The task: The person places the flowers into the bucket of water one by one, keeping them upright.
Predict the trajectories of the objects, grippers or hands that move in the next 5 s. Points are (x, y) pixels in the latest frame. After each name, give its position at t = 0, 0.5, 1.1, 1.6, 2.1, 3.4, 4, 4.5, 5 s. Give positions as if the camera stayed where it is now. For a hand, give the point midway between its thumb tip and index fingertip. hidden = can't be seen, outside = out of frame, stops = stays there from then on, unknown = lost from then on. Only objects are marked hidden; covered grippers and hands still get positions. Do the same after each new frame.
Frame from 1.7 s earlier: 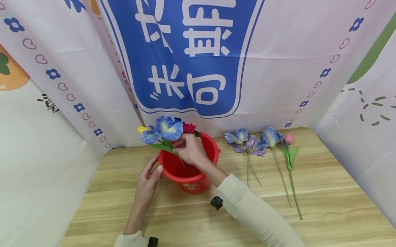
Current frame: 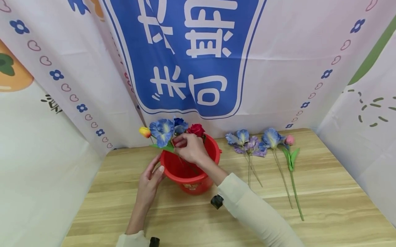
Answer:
blue iris flower: (241, 138) (241, 138) (241, 138) (241, 138) (241, 138) (241, 138) (238, 138) (235, 134) (236, 124)
right hand: (169, 146) (175, 143) (197, 135) (226, 133) (243, 141) (245, 159) (243, 162) (243, 159) (240, 152)

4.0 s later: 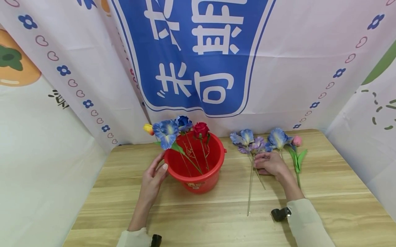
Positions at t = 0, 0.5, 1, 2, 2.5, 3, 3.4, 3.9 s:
blue iris flower: (245, 139) (243, 135) (244, 123) (215, 98) (185, 97) (171, 110) (167, 116) (169, 120)
right hand: (248, 162) (248, 160) (246, 152) (216, 133) (191, 132) (180, 140) (178, 143) (181, 148)

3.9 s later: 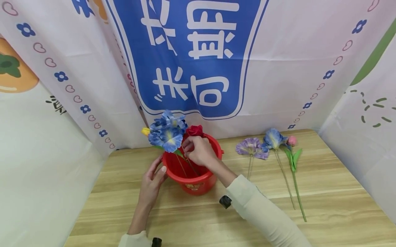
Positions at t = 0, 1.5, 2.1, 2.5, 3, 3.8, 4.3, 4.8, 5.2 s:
right hand: (179, 150) (217, 139) (241, 144) (248, 148) (259, 150) (277, 151) (277, 153) (272, 159) (270, 157)

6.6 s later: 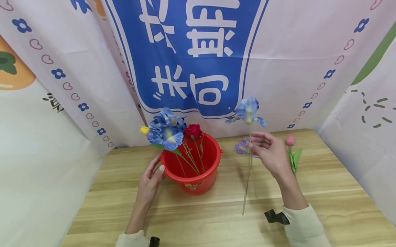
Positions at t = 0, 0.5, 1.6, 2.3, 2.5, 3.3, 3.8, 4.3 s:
blue iris flower: (247, 112) (229, 91) (201, 92) (183, 113) (181, 117) (186, 118) stops
right hand: (245, 140) (224, 123) (194, 120) (184, 136) (185, 139) (195, 137) (220, 137) (238, 144)

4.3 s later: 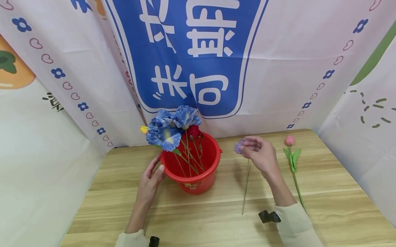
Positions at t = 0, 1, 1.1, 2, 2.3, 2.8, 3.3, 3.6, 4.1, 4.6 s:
purple iris flower: (240, 147) (240, 147) (249, 145) (246, 136) (246, 128) (245, 112) (237, 92) (230, 88) (224, 86) (202, 74)
right hand: (238, 143) (245, 155) (244, 157) (243, 155) (242, 149) (239, 136) (230, 120) (223, 117) (218, 116) (199, 105)

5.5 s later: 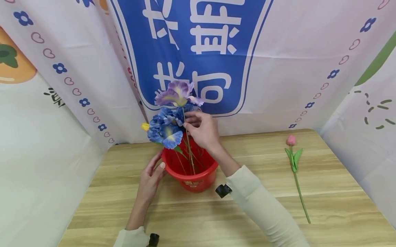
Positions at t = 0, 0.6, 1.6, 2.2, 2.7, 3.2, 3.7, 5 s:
purple iris flower: (179, 95) (180, 108) (185, 109) stops
right hand: (179, 120) (179, 129) (182, 133) (196, 134) (233, 134) (267, 140) (285, 147) (287, 162)

